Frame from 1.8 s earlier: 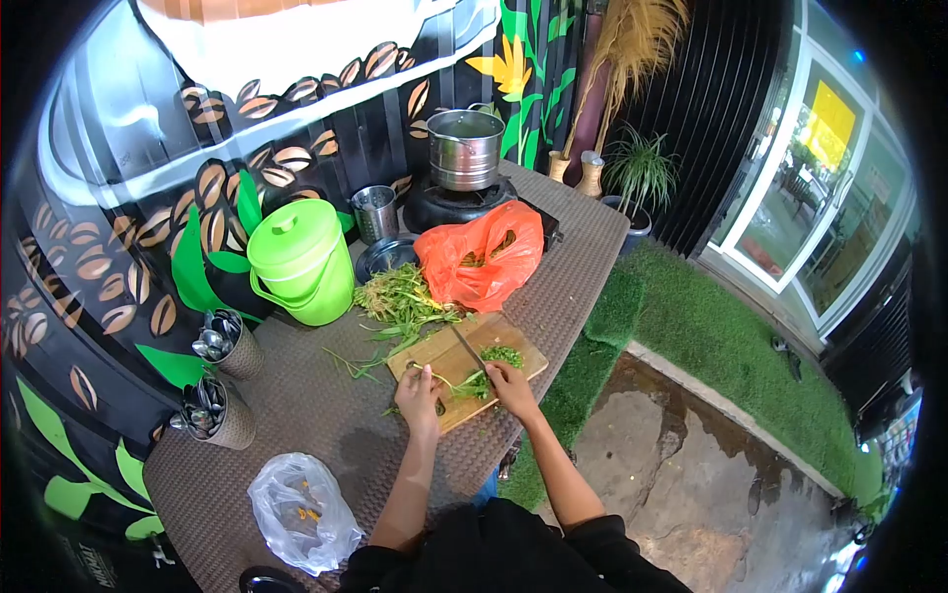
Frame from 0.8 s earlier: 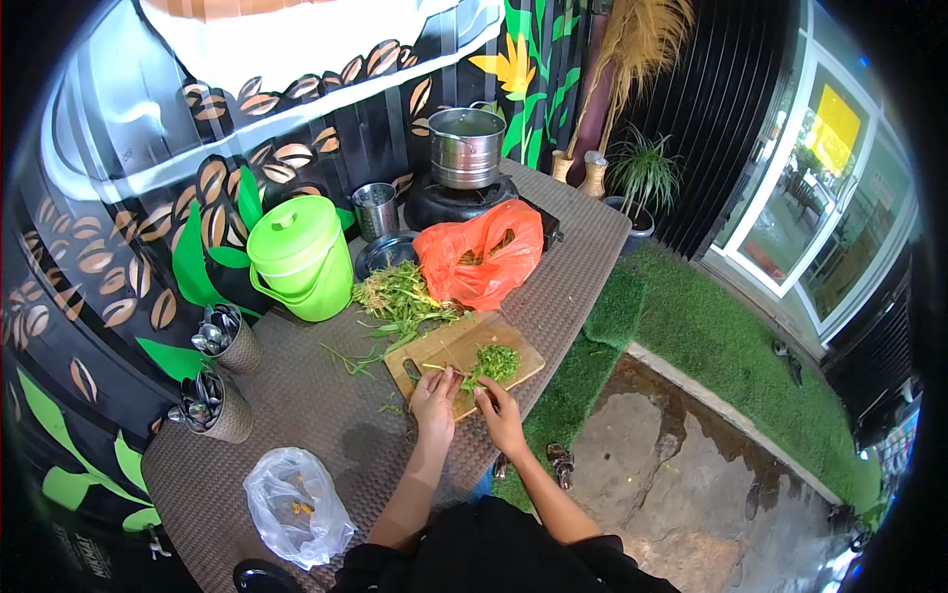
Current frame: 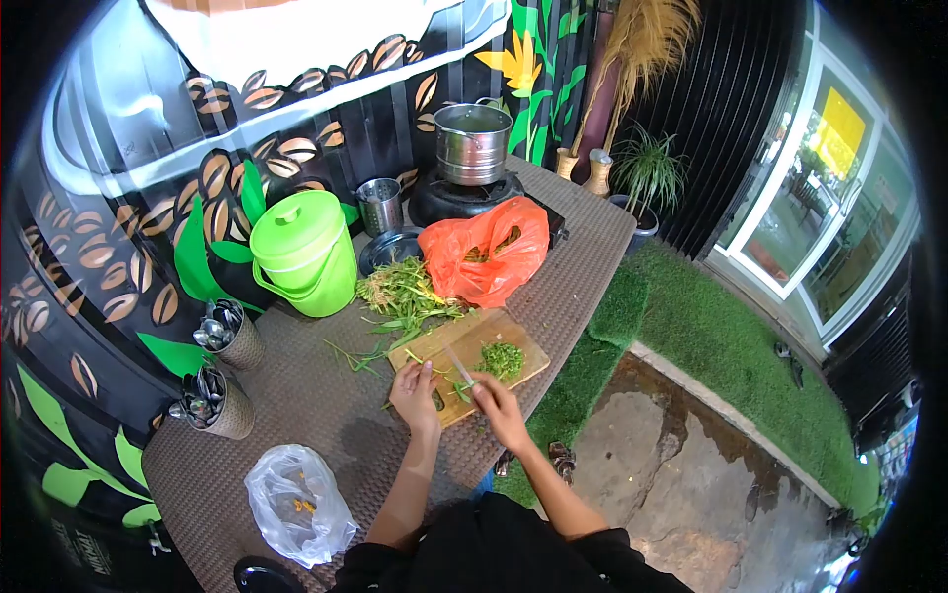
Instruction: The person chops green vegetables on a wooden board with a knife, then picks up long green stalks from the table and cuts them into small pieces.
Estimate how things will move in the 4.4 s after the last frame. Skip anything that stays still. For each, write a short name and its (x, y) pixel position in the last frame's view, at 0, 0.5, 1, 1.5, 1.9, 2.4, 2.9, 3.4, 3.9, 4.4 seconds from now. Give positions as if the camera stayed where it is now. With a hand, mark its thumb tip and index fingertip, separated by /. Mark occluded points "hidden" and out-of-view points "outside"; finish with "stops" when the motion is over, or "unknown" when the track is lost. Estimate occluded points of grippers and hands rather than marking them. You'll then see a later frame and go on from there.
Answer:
black-handled kitchen knife: (464, 372) (463, 374) (460, 359) (469, 364) (474, 370) (493, 350) (499, 342) (502, 343) (485, 352) (480, 358)
long leafy green stalk: (447, 381) (456, 379) (448, 380) (459, 385) (463, 388) (481, 370) (489, 364) (490, 364) (479, 362) (477, 369)
left hand: (426, 361)/(419, 358) (445, 364)/(439, 362) (422, 368)/(415, 362) (456, 387)/(451, 374) (460, 383)/(461, 371) (477, 356)/(478, 349) (488, 346)/(484, 329) (470, 340)/(463, 332) (459, 348)/(463, 344) (462, 353)/(463, 349)
right hand: (480, 381)/(474, 368) (472, 385)/(470, 370) (471, 366)/(476, 377) (483, 380)/(475, 374) (488, 382)/(475, 374) (508, 360)/(495, 350) (515, 350)/(502, 340) (517, 354)/(505, 341) (502, 371)/(488, 354) (494, 377)/(485, 359)

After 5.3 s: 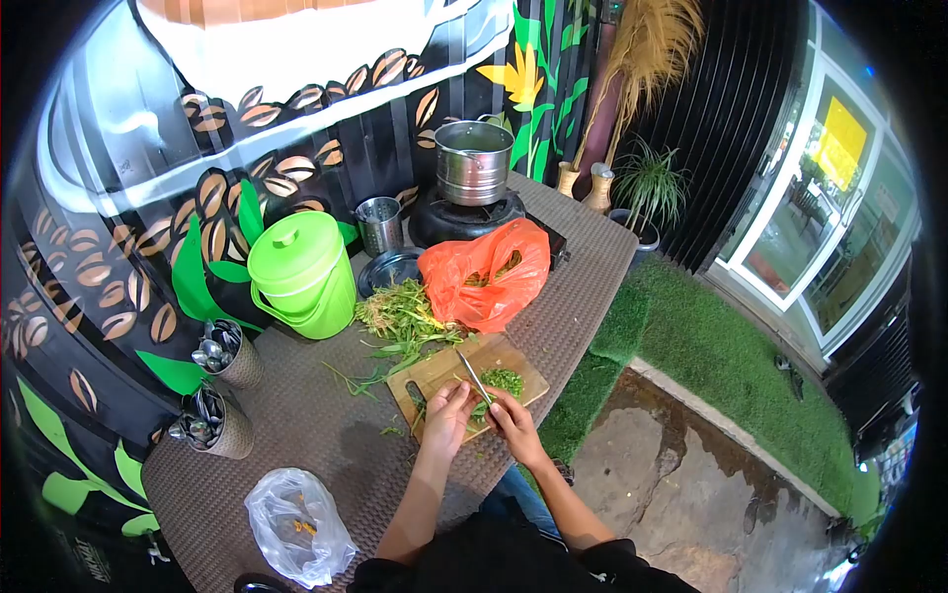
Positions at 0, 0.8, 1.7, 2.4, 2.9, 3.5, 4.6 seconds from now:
black-handled kitchen knife: (478, 384) (492, 384) (487, 391) (477, 389) (454, 388) (446, 398) (445, 388)
long leafy green stalk: (476, 397) (487, 396) (488, 405) (483, 404) (445, 405) (444, 397) (441, 386)
left hand: (462, 381)/(465, 378) (468, 376)/(471, 370) (474, 393)/(477, 384) (475, 399)/(475, 387) (429, 394)/(426, 388) (421, 395)/(414, 394) (411, 399)/(408, 400)
right hand: (492, 403)/(484, 386) (506, 402)/(497, 387) (500, 410)/(494, 393) (489, 405)/(486, 390) (465, 381)/(465, 395) (457, 417)/(467, 402) (445, 392)/(448, 381)

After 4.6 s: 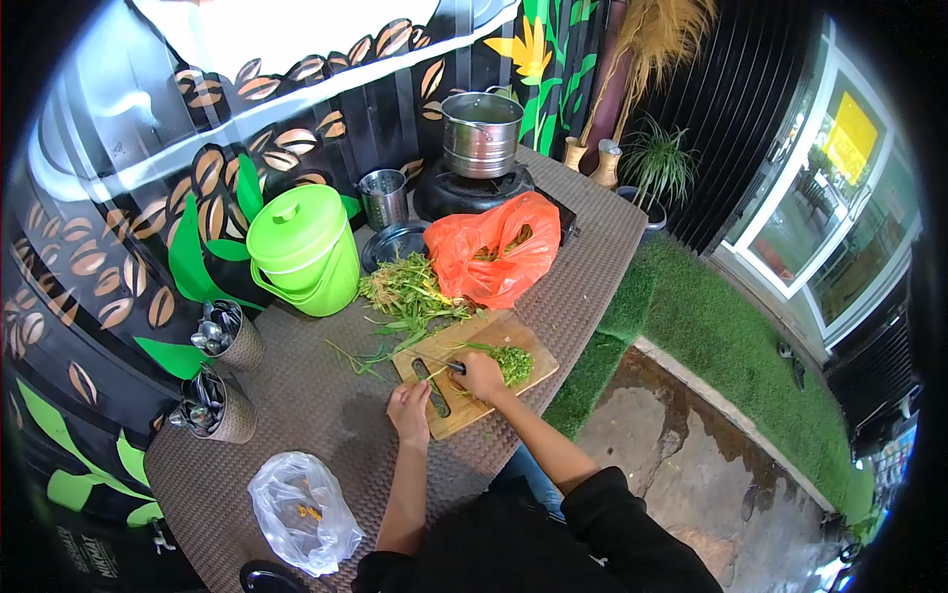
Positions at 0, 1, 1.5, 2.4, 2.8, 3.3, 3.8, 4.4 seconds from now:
black-handled kitchen knife: (453, 366) (462, 376) (488, 326) (481, 399) (492, 388) (490, 389) (485, 385) (481, 383)
long leafy green stalk: (449, 365) (449, 358) (475, 368) (476, 389) (465, 399) stops
left hand: (419, 379)/(415, 379) (420, 375)/(416, 376) (465, 359)/(459, 349) (451, 388)/(448, 385) (471, 396)/(468, 389) stops
right hand: (453, 371)/(456, 360) (466, 381)/(470, 372) (477, 352)/(480, 355) (490, 415)/(502, 410) (497, 404)/(511, 400) (497, 406)/(509, 404) (490, 404)/(503, 403) (487, 407)/(499, 406)

